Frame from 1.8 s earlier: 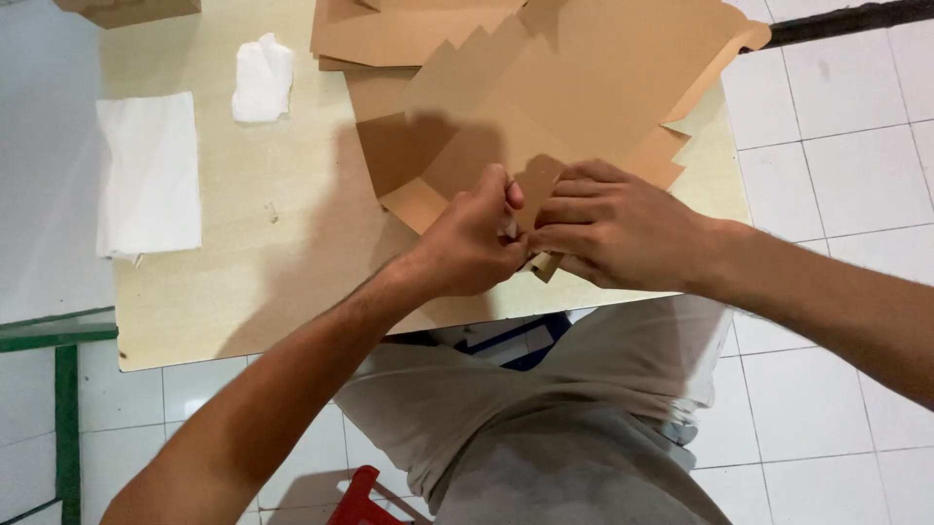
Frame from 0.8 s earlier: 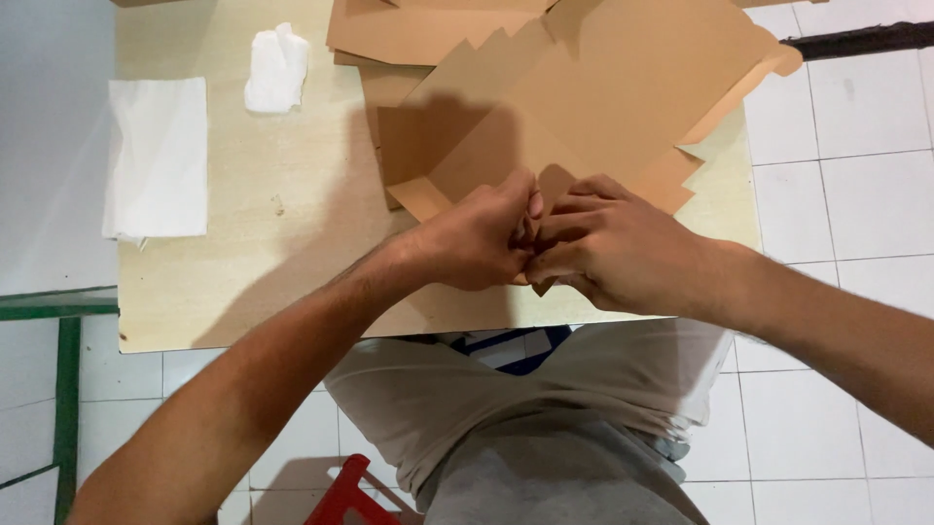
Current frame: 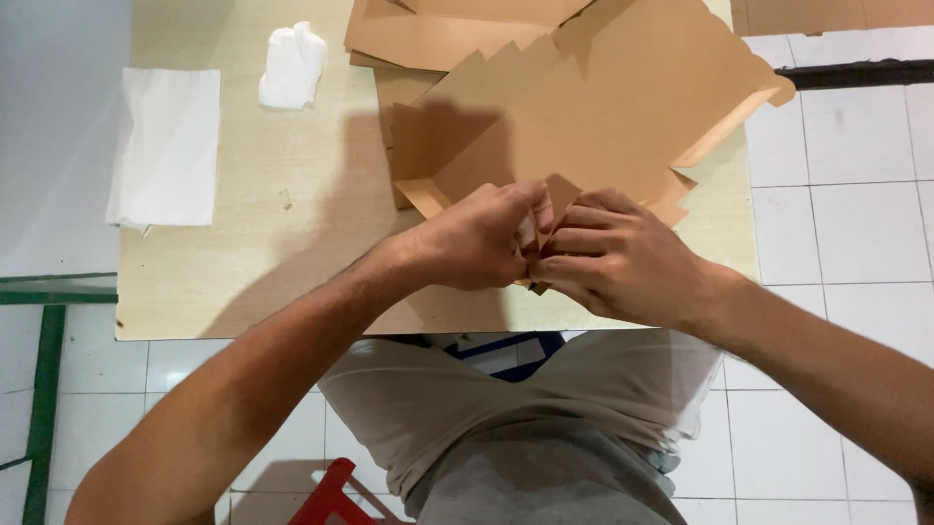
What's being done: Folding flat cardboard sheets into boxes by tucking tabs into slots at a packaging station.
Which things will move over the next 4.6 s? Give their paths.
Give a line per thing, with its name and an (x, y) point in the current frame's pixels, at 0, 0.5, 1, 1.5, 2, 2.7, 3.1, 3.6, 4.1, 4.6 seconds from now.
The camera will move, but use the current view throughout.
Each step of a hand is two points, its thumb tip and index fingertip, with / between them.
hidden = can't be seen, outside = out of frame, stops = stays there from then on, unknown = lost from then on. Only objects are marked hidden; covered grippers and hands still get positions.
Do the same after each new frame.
brown cardboard box blank with scalloped lid: (587, 128) (585, 129) (583, 130) (580, 128) (584, 121) (582, 123) (581, 113) (576, 112) (581, 106) (584, 112)
left hand: (540, 273)/(546, 236) (523, 274)/(538, 234) (522, 276)/(540, 237) (525, 288)/(522, 276) (536, 260)/(518, 263) (528, 259)/(516, 254) (493, 237)/(493, 223) (491, 230)/(489, 231) (473, 220)/(480, 218) (481, 217)/(482, 216)
right hand: (534, 278)/(543, 273) (537, 289)/(542, 282) (537, 288)/(541, 285) (541, 279)/(539, 285) (541, 276)/(547, 274) (518, 263)/(527, 263) (523, 229)/(530, 236) (517, 221)/(524, 228) (505, 221)/(486, 196) (486, 238)/(485, 218)

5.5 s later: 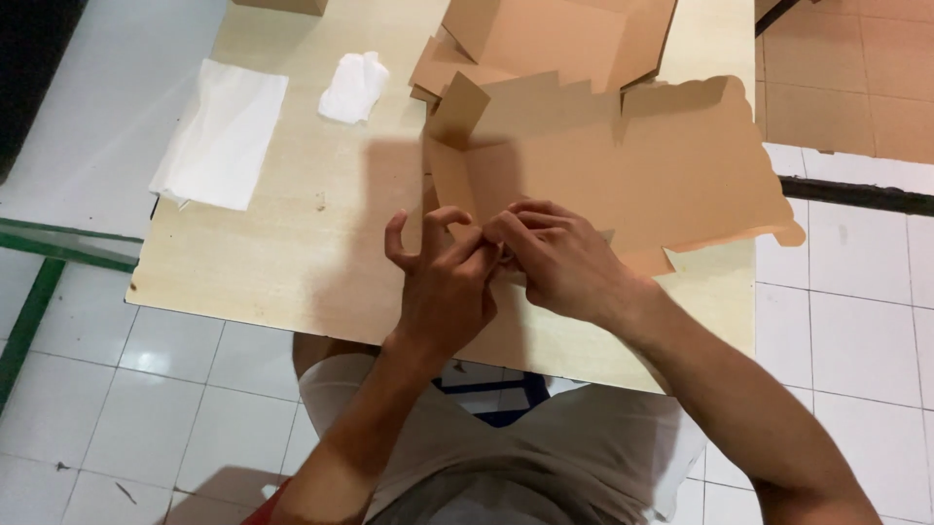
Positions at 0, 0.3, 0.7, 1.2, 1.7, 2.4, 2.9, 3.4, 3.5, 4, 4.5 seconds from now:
brown cardboard box blank with scalloped lid: (606, 175) (608, 171) (605, 169) (593, 168) (604, 182) (588, 163) (597, 171) (586, 204) (573, 215) (598, 336) (514, 225)
left hand: (490, 257)/(498, 255) (485, 253)/(489, 254) (428, 194)/(377, 142) (474, 270)/(458, 244) (526, 278)/(552, 272) (525, 286)/(535, 284) (532, 300)/(531, 265) (408, 185)/(360, 132) (380, 200)/(346, 148) (442, 326)/(475, 330) (247, 454)/(298, 437)
right hand: (498, 254)/(499, 249) (553, 269)/(537, 221) (528, 282)/(522, 226) (625, 270)/(630, 178) (635, 257)/(631, 260) (548, 252)/(551, 257) (591, 262)/(596, 263) (555, 303)/(517, 299) (559, 304)/(541, 323) (570, 472)/(590, 477) (649, 406)/(659, 422)

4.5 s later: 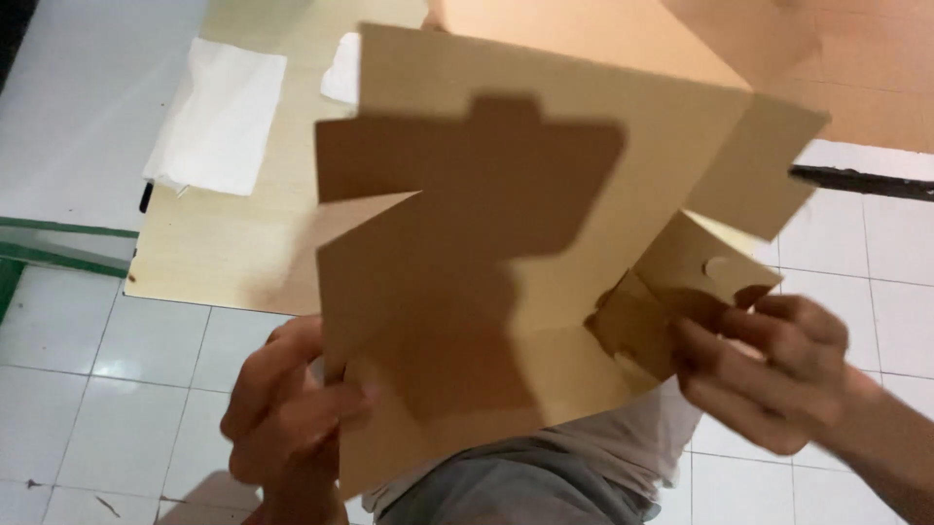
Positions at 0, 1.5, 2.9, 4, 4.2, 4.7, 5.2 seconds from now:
brown cardboard box blank with scalloped lid: (562, 190) (477, 167) (467, 234) (452, 220) (446, 217) (443, 222) (442, 224)
left hand: (324, 418)/(361, 405) (560, 273)/(563, 254) (589, 288)/(581, 297) (590, 271)/(583, 281) (582, 268)/(578, 273) (573, 266)/(569, 275) (579, 271)/(569, 278)
right hand: (694, 358)/(700, 374) (595, 250)/(590, 252) (612, 326)/(602, 337) (594, 301)/(598, 307) (594, 297)/(596, 309) (601, 296)/(592, 316) (600, 291)/(598, 322)

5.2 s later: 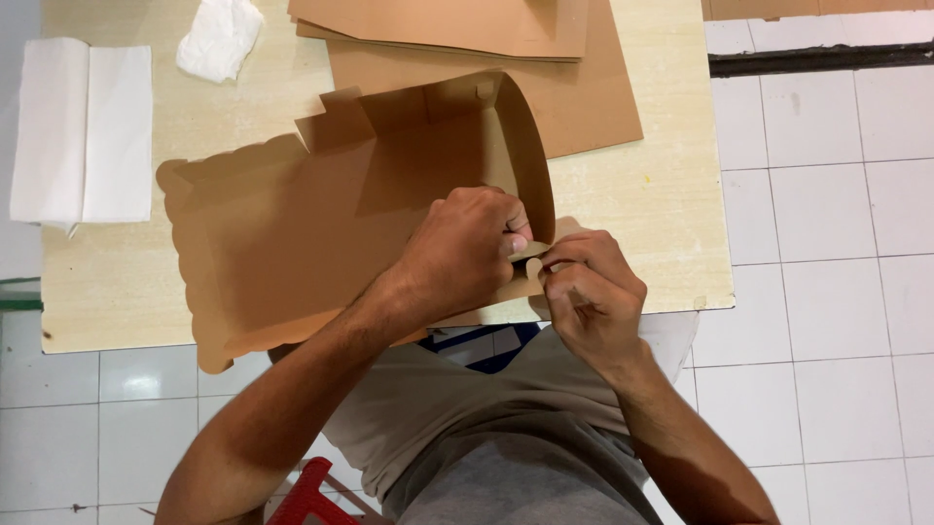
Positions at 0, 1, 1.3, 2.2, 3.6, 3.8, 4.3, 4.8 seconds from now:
left hand: (523, 242)/(513, 252) (527, 246)/(524, 251) (530, 249)/(526, 255) (520, 256)/(519, 260) (509, 259)/(523, 255) (511, 263)/(527, 257) (501, 270)/(518, 262) (487, 263)/(506, 254)
right hand: (544, 264)/(549, 298) (539, 259)/(538, 287) (539, 260)/(538, 289) (533, 261)/(538, 280) (540, 261)/(536, 278) (541, 257)/(538, 271) (529, 249)/(528, 269) (525, 251)/(520, 256)

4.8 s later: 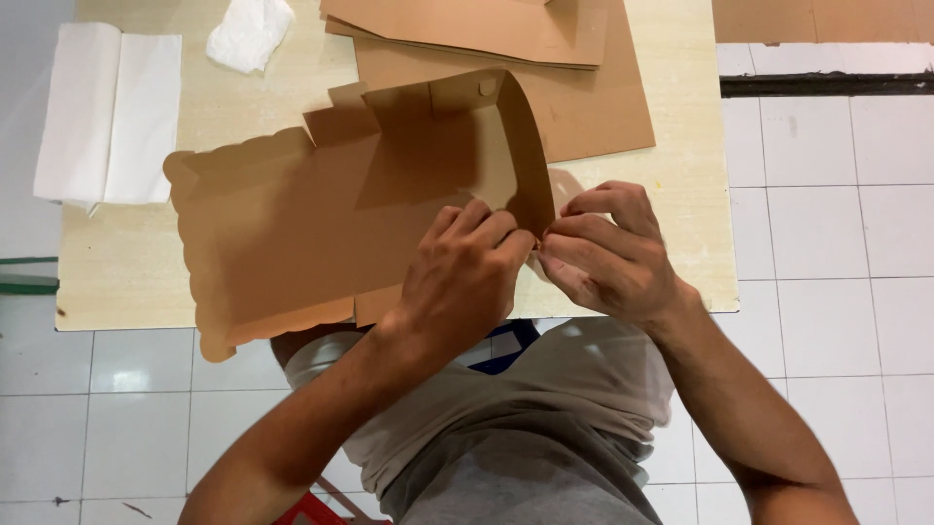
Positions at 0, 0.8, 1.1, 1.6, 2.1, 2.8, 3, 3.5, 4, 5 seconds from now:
brown cardboard box blank with scalloped lid: (366, 209) (365, 202) (368, 201) (361, 203) (353, 200) (423, 120) (411, 120) (408, 130) (406, 133) (413, 139)
left hand: (504, 256)/(523, 249) (507, 256)/(518, 237) (518, 244)/(524, 230) (353, 321)/(346, 302) (352, 291)/(354, 304) (473, 191)/(469, 199) (466, 176)/(483, 162) (395, 202)/(368, 238) (363, 272)/(332, 260) (193, 181)/(270, 122)
right hand: (545, 244)/(539, 249) (538, 241)/(527, 220) (535, 241)/(532, 218) (468, 294)/(466, 267) (471, 253)/(446, 251) (482, 242)/(494, 231) (482, 227)/(510, 243) (488, 219)/(470, 231) (503, 218)/(474, 237) (479, 228)/(484, 249)

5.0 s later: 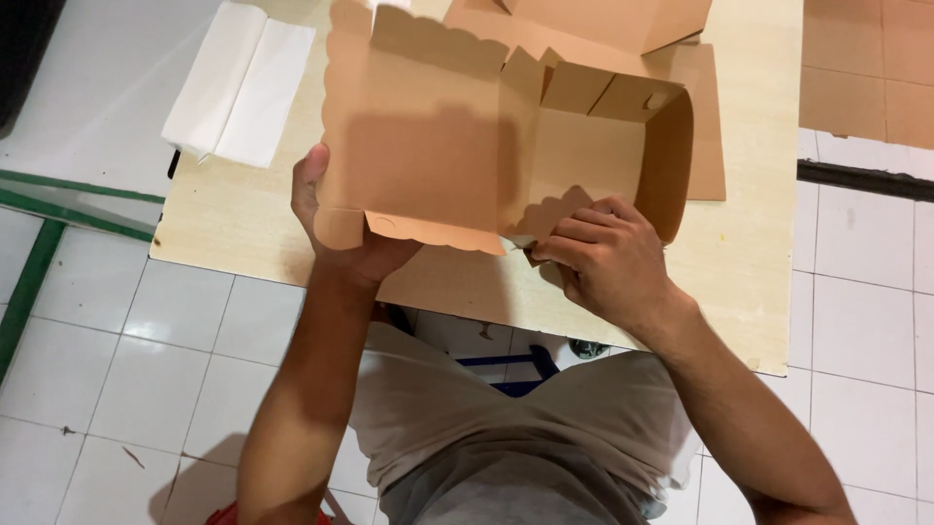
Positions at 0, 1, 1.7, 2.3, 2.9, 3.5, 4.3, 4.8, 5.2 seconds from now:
brown cardboard box blank with scalloped lid: (508, 149) (532, 151) (569, 157) (557, 168) (484, 140) (495, 162) (515, 130) (533, 120) (546, 115)
left hand: (316, 147)/(390, 111) (409, 198)/(400, 160) (502, 236)/(507, 198) (505, 237)/(502, 207) (386, 224)/(370, 180) (495, 249)/(498, 229) (563, 207)/(554, 190) (540, 206)/(544, 194) (578, 189)/(574, 196)
right hand: (546, 242)/(547, 263) (561, 322)/(589, 233) (631, 126)/(665, 179) (588, 116)/(655, 184) (585, 289)/(566, 189) (599, 217)/(592, 207) (584, 203)/(571, 212) (595, 194)/(582, 201) (613, 196)/(596, 191)

